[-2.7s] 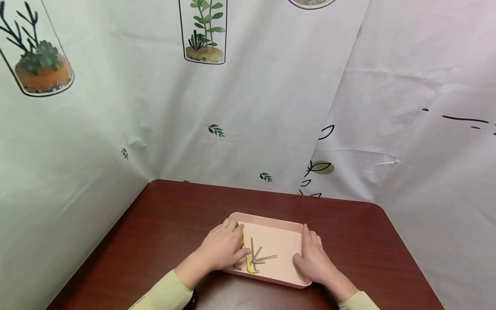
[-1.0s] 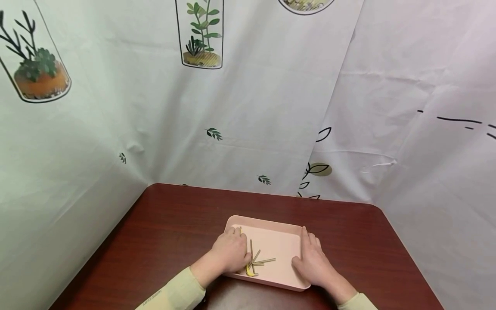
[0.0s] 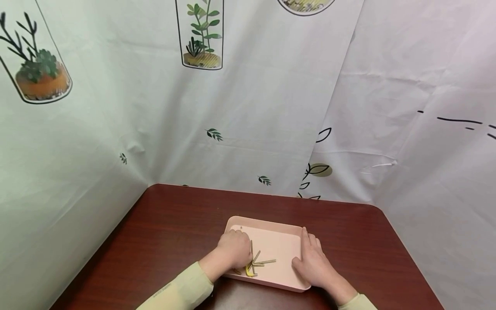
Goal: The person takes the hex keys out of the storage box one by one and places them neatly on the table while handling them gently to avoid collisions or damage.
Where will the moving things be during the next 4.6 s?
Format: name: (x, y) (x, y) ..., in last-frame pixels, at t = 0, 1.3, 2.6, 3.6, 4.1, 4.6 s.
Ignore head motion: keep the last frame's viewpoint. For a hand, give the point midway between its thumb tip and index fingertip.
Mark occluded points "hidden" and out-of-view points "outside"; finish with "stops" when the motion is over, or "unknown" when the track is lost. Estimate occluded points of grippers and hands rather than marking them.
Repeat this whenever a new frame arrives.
long yellow hex key: (245, 252) (243, 250) (242, 248) (243, 246) (244, 242) (244, 234)
left hand: (240, 255) (241, 251) (238, 251) (238, 251) (238, 250) (237, 242)

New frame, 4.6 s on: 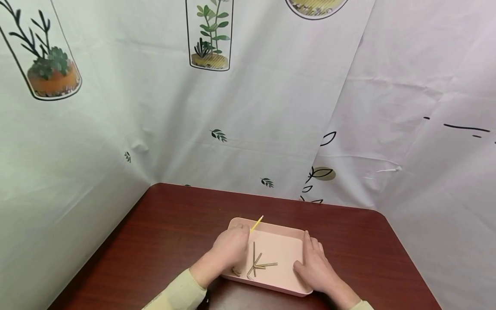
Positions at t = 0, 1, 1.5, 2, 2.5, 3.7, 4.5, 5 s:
long yellow hex key: (247, 236) (247, 227) (245, 219) (241, 215) (235, 213) (218, 212) (204, 213) (193, 213)
left hand: (240, 243) (240, 233) (238, 227) (237, 219) (232, 215) (214, 215) (198, 216) (188, 217)

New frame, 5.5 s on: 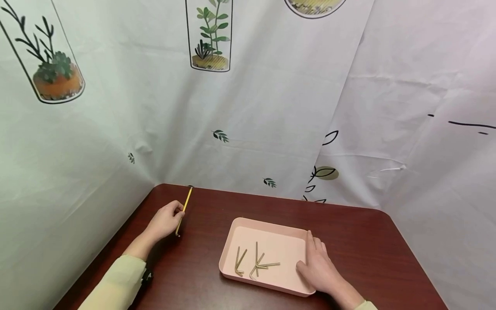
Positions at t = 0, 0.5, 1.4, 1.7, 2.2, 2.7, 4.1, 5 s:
long yellow hex key: (184, 211) (173, 210) (165, 214) stops
left hand: (177, 214) (167, 213) (159, 215) (159, 215) (158, 218) (159, 217) (165, 213) (188, 205)

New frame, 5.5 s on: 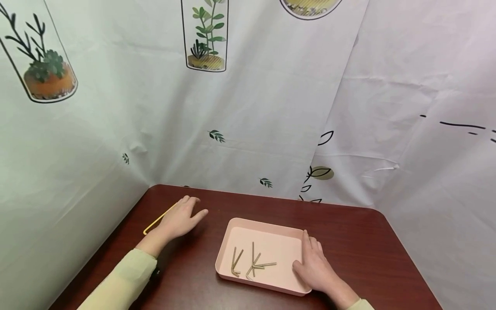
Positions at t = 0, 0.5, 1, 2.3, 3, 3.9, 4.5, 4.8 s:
left hand: (197, 208) (211, 212) (223, 218) (248, 237) (251, 252) (250, 255) (250, 255) (246, 252)

